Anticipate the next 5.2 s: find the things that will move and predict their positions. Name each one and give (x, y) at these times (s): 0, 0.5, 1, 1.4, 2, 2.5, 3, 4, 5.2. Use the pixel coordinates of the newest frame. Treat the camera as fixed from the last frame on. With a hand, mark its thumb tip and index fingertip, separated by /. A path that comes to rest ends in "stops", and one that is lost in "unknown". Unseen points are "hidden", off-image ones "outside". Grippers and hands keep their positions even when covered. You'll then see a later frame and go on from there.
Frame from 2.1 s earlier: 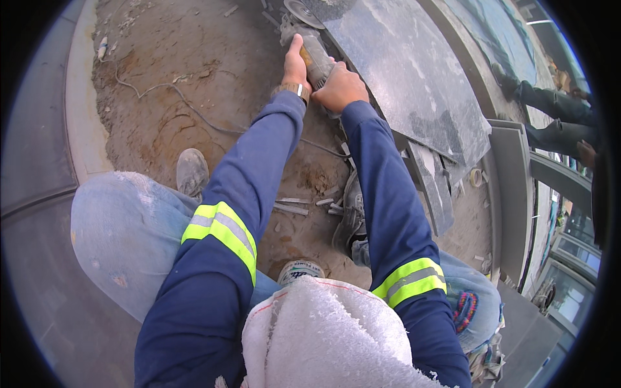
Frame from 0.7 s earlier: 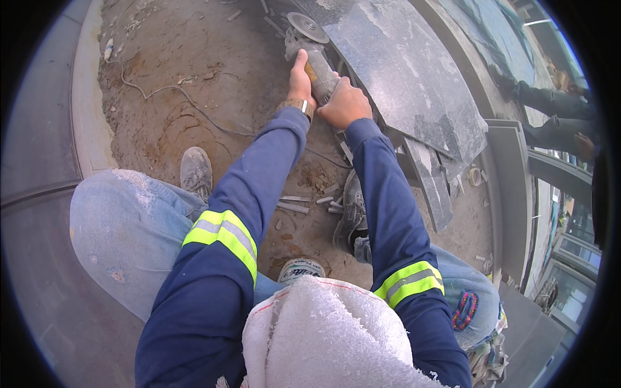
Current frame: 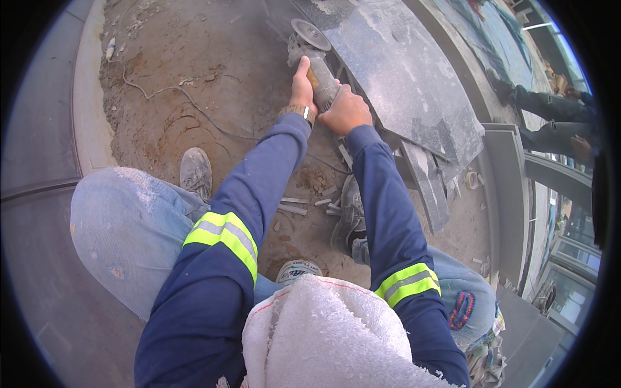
dusty corded angle grinder: (316, 66) (314, 63) (312, 58) (312, 53) (313, 54) (317, 63) (319, 68) (320, 63) (320, 58)
left hand: (301, 55)/(325, 67) (300, 52)/(321, 62) (298, 47)/(320, 57) (298, 42)/(320, 53) (298, 43)/(319, 53) (303, 54)/(323, 62) (306, 59)/(327, 69) (307, 54)/(324, 63) (309, 51)/(323, 61)
right hand: (322, 116)/(344, 93) (319, 111)/(341, 88) (316, 105)/(339, 80) (313, 98)/(338, 79) (311, 98)/(339, 75) (318, 111)/(343, 86) (322, 117)/(347, 97) (322, 111)/(346, 86) (315, 104)/(342, 82)

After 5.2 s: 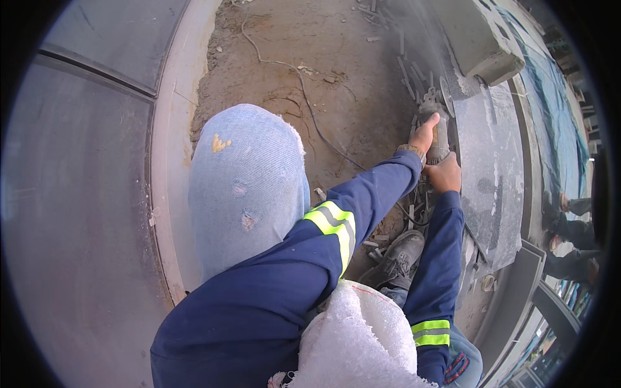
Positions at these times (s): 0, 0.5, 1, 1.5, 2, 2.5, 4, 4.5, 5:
dusty corded angle grinder: (438, 123) (439, 124) (438, 129) (438, 134) (438, 137) (440, 138) (441, 142) (440, 135) (440, 132)
left hand: (430, 111)/(435, 125) (432, 110)/(439, 124) (431, 114)/(440, 130) (432, 121)/(441, 134) (431, 124)/(441, 138) (432, 125)/(440, 137) (434, 129)/(445, 147) (434, 122)/(443, 138) (434, 118)/(443, 136)
right hand: (418, 161)/(445, 154) (421, 162)/(447, 156) (420, 167)/(447, 159) (420, 171)/(449, 158) (421, 174)/(448, 162) (422, 177)/(449, 171) (421, 182)/(450, 176) (422, 177)/(448, 171) (421, 172)/(448, 166)

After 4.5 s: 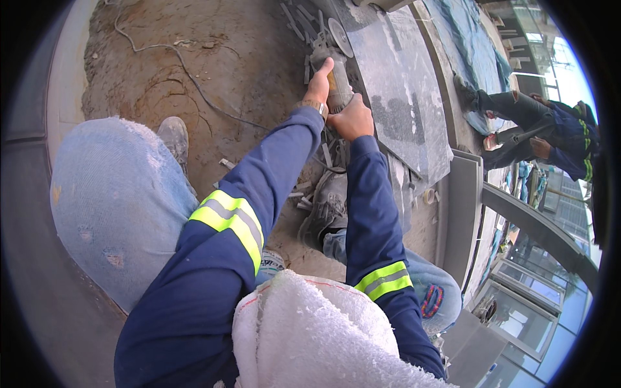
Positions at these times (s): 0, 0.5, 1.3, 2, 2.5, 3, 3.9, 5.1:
dusty corded angle grinder: (337, 70) (336, 67) (336, 63) (302, 78) (317, 92) (324, 87) (328, 86) (338, 89)
left hand: (328, 58)/(341, 72) (327, 54)/(341, 69) (323, 51)/(338, 65) (284, 78)/(314, 81) (308, 91)/(327, 98) (312, 87)/(335, 98) (311, 79)/(334, 90) (322, 80)/(344, 96)
right hand: (326, 116)/(354, 103) (324, 111)/(352, 98) (325, 106)/(351, 91) (320, 129)/(340, 101) (326, 149)/(353, 122) (325, 144)/(355, 126) (331, 139)/(352, 126) (324, 139)/(355, 131)

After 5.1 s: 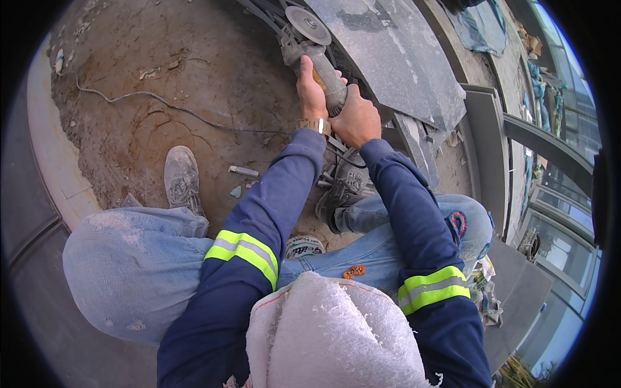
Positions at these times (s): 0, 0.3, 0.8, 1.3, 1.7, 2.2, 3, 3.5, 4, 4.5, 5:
dusty corded angle grinder: (317, 61) (317, 61) (314, 55) (310, 46) (308, 43) (310, 45) (308, 38) (305, 35) (304, 34) (306, 41) (307, 45)
left hand: (297, 58)/(328, 65) (297, 58)/(327, 65) (296, 50)/(324, 59) (291, 37)/(321, 48) (291, 35)/(319, 45) (291, 38)/(321, 48) (289, 31)/(317, 41) (289, 26)/(314, 35) (288, 24)/(312, 32) (285, 31)/(314, 41) (288, 35)/(314, 45)
right hand: (321, 117)/(351, 99) (327, 116)/(349, 99) (324, 110)/(346, 93) (318, 96)/(341, 79) (320, 94)/(339, 77) (320, 97)/(341, 77) (315, 92)/(337, 69) (312, 83)/(335, 65) (312, 79)/(334, 60) (315, 90)/(334, 67) (318, 96)/(336, 73)

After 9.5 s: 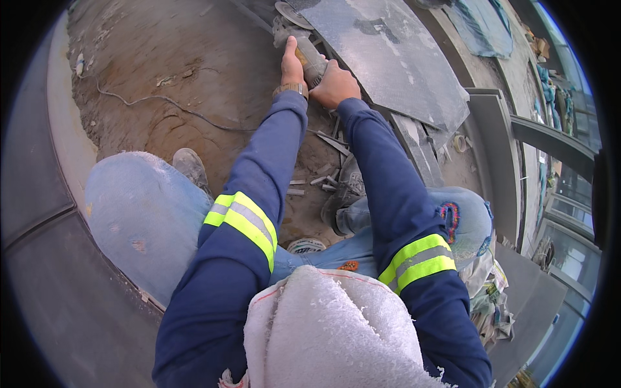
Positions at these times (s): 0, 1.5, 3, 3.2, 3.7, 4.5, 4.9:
dusty corded angle grinder: (304, 46) (310, 59) (316, 65) (314, 62) (310, 60) (307, 51) (306, 48)
left hand: (288, 37)/(311, 44) (292, 48)/(315, 56) (299, 56)/(322, 65) (296, 54)/(320, 63) (295, 50)/(318, 59) (291, 42)/(314, 50) (290, 40)/(313, 47)
right hand: (311, 89)/(332, 69) (321, 105)/(338, 84) (326, 114)/(344, 93) (325, 113)/(342, 90) (323, 108)/(340, 86) (319, 97)/(336, 77) (315, 92)/(335, 73)

